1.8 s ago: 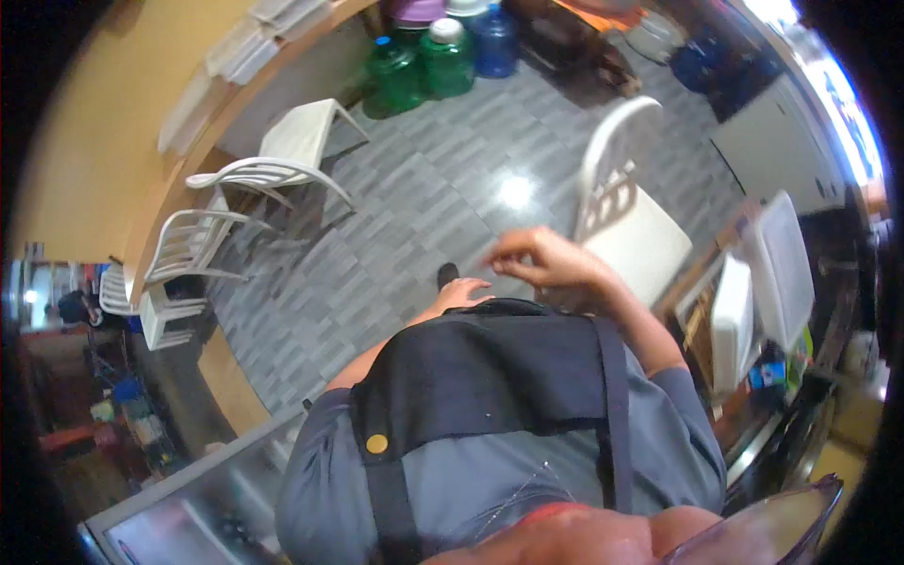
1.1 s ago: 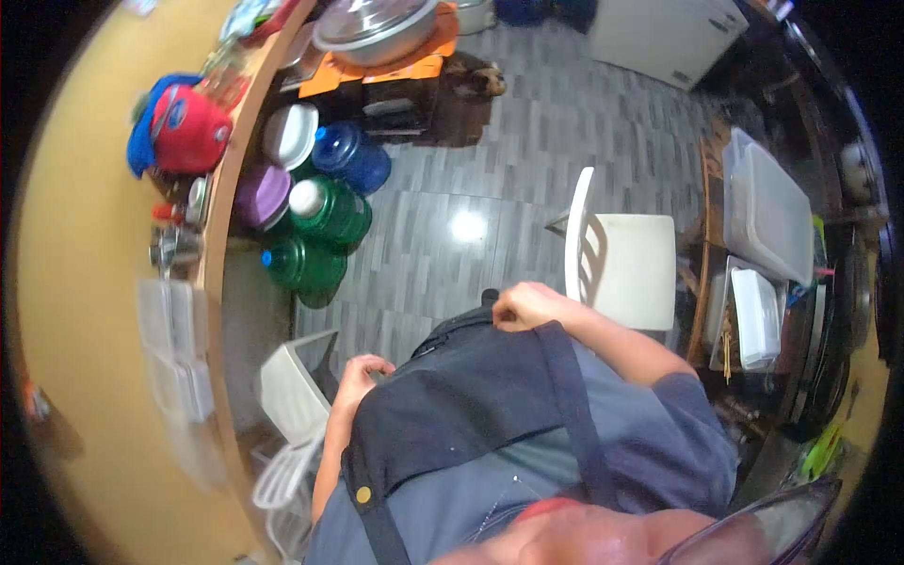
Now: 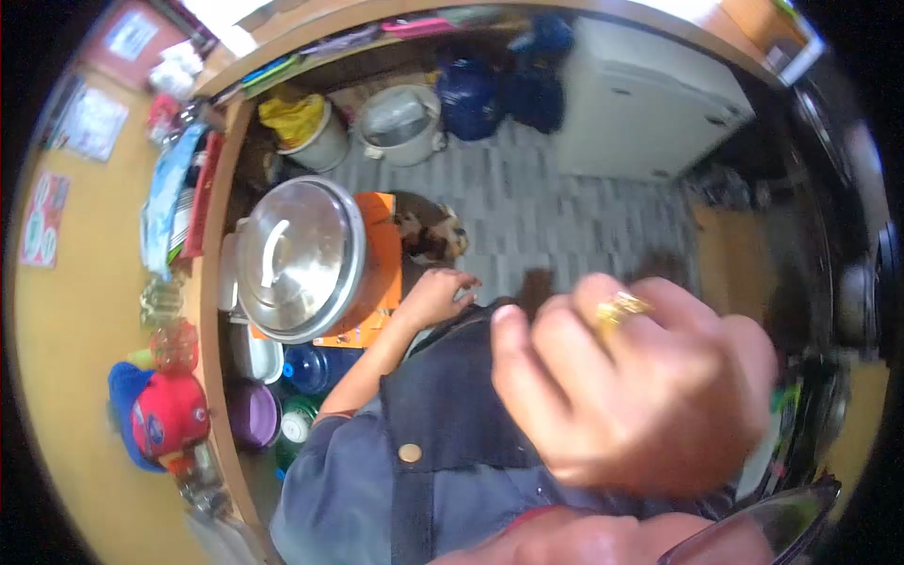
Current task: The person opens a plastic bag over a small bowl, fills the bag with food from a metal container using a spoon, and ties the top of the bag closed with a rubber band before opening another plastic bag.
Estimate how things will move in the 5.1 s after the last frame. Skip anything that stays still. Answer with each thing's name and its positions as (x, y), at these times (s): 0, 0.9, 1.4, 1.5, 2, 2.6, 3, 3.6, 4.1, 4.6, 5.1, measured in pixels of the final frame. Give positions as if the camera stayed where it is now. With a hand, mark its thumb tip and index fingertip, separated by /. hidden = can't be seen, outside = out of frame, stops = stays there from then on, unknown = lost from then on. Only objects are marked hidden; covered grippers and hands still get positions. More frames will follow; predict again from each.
left hand: (472, 299)/(475, 284) (401, 50)/(400, 49) (302, 37)/(301, 37) (274, 47)/(273, 46) (178, 128)/(174, 134) (199, 87)/(195, 89) (253, 28)/(248, 21) (272, 30)/(272, 18) (277, 39)/(274, 16) unknown
right hand: (559, 356)/(546, 333) outside outside outside (307, 17)/(300, 14) (312, 18)/(304, 12) (315, 14)/(311, 2) (313, 5)/outside (315, 6)/outside unknown

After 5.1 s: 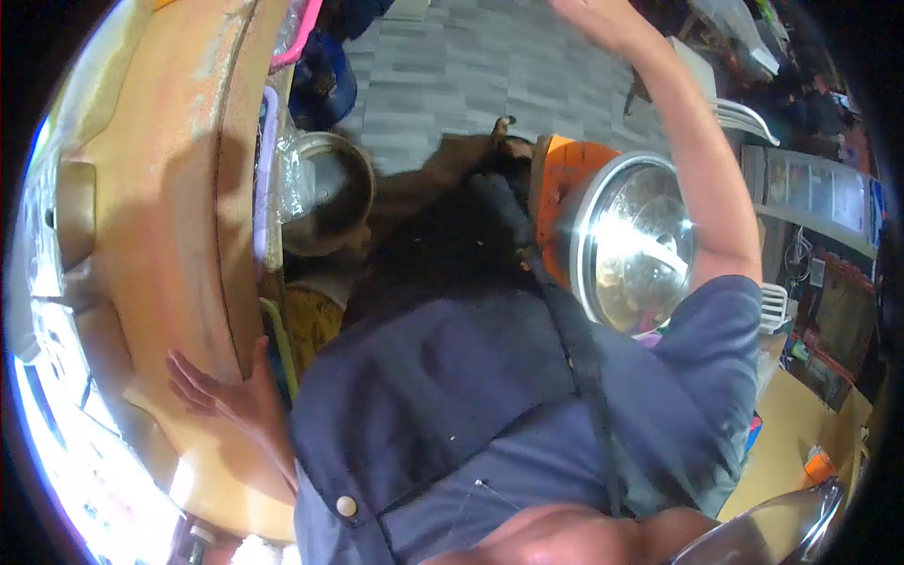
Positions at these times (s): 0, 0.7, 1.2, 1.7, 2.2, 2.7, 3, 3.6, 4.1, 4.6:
clear plastic tray lid: (59, 350) (59, 350) (76, 356) (69, 308) (122, 426) (205, 354) (207, 340) stops
small red bowl: hidden hidden hidden hidden hidden hidden hidden hidden (33, 241) (163, 434)
left hand: (258, 337)/(172, 351) (248, 340)/(170, 357) (219, 360)/(169, 385) (225, 436)/(190, 450) outside (226, 500)/(208, 518) (194, 483)/(175, 500) (133, 394)/(102, 399) (115, 435)/(108, 374) (177, 480)/(161, 471)
right hand: outside (141, 133)/(98, 110) (53, 325)/(44, 318) (36, 305)/(33, 273) (100, 500)/(85, 499) (215, 363)/(200, 364) unknown

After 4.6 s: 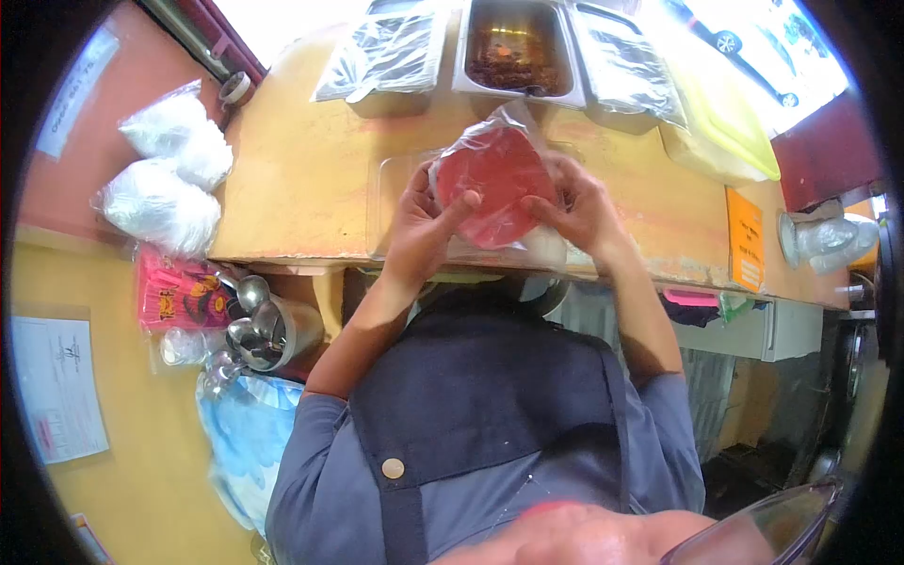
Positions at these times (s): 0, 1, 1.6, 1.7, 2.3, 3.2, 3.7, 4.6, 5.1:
small red bowl: (494, 186) (495, 174) (487, 170) (487, 170) (487, 170) (495, 168) (504, 178) (440, 131) (435, 126)
clear plastic bag: (492, 167) (434, 185) (421, 207) (415, 204) (449, 182) (460, 185) (481, 185) (435, 144) (430, 143)
metal serving spoon: hidden hidden hidden hidden hidden (533, 72) (533, 71) (553, 49) (533, 47)
left hand: (467, 191)/(462, 162) (372, 200)/(367, 198) (363, 256)/(360, 251) (350, 251)/(348, 243) (416, 228)/(426, 215) (440, 195)/(441, 182) (466, 176)/(465, 154) (441, 174)/(429, 144) (439, 168)/(415, 127)
right hand: (537, 187)/(542, 156) (524, 176)/(531, 160) (433, 205)/(443, 205) (431, 208)/(443, 207) (411, 234)/(422, 233) (576, 61)/(565, 56) (572, 67)/(559, 60) (582, 33)/(580, 34) (559, 41)/(555, 41)

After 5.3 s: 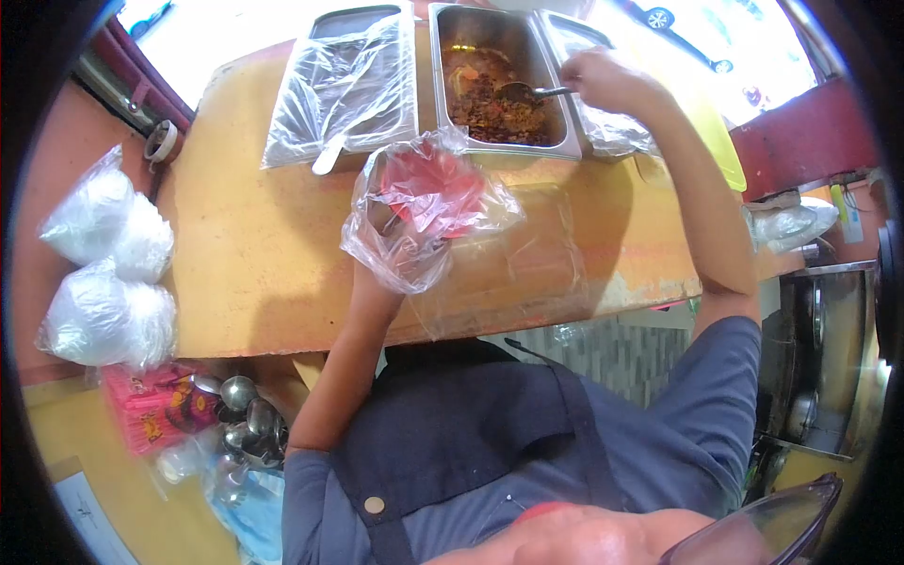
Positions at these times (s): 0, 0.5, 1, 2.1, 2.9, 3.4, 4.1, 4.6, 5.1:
small red bowl: (429, 192) (429, 191) (431, 178) (427, 168) (487, 80) (434, 68) (430, 77) (399, 54) (478, 63)
clear plastic bag: (421, 209) (418, 208) (420, 195) (408, 184) (471, 92) (418, 82) (413, 92) (386, 71) (463, 75)
metal serving spoon: (537, 93) (542, 116) (516, 74) (526, 93) (545, 39) (523, 61) (506, 121) (539, 77) (526, 43)
left hand: (443, 241)/(424, 204) (441, 241)/(421, 204) (442, 229)/(426, 190) (417, 221)/(418, 172) (451, 103)/(453, 87) (426, 97)/(413, 69) (426, 113)/(409, 83) (402, 90)/(392, 64) (448, 79)/(448, 66)
right hand: (574, 83)/(569, 83) (593, 115)/(584, 111) (546, 68)/(532, 67) (562, 96)/(552, 93) (611, 93)/(579, 58) (560, 71)/(546, 64) (532, 115)/(516, 112) (580, 84)/(567, 77) (582, 62)/(557, 42)

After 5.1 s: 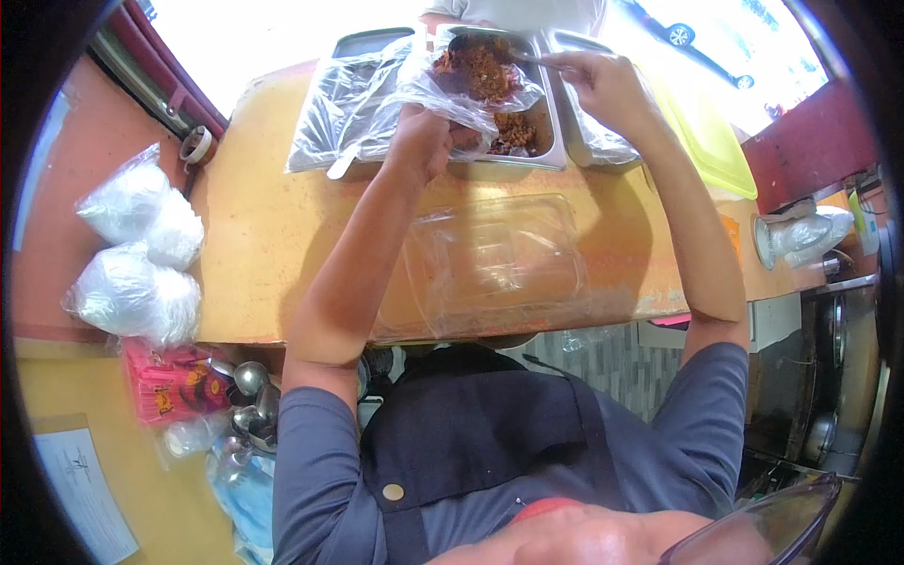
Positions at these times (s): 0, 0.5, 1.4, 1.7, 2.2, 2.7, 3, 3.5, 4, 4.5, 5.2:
small red bowl: (477, 79) (466, 85) (431, 87) (431, 85) (472, 76) (473, 80) (438, 70) (459, 82) (464, 97) (468, 103) (482, 104)
clear plastic bag: (463, 90) (452, 96) (419, 100) (418, 97) (456, 87) (459, 90) (426, 88) (443, 97) (449, 111) (451, 116) (467, 115)
metal serving spoon: (517, 58) (542, 43) (528, 112) (540, 63) (522, 54) (538, 43) (515, 132) (487, 157) (541, 148) stops
left hand: (449, 94)/(451, 83) (446, 109)/(453, 98) (424, 125)/(429, 102) (425, 117)/(426, 95) (447, 91)/(454, 80) (450, 91)/(455, 84) (421, 83)/(426, 73) (440, 84)/(439, 71) (449, 112)/(441, 93) (446, 118)/(445, 103) (459, 119)/(457, 99)
right hand: (570, 72)/(545, 55) (591, 69)/(570, 53) (560, 111)/(549, 109) (583, 72)/(569, 66) (566, 73)/(545, 54) (585, 80)/(565, 58) (540, 128)/(532, 122) (508, 174)/(507, 166) (583, 136)/(580, 127) (469, 33)/(487, 41) outside

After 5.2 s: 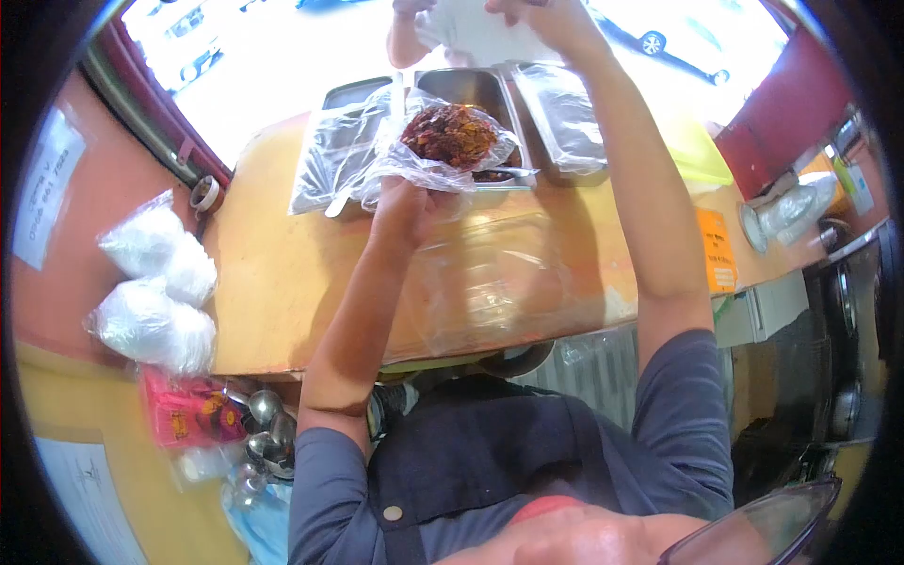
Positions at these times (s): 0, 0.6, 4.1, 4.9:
right hand: (502, 4)/(496, 10) (801, 274)/(797, 270) outside outside

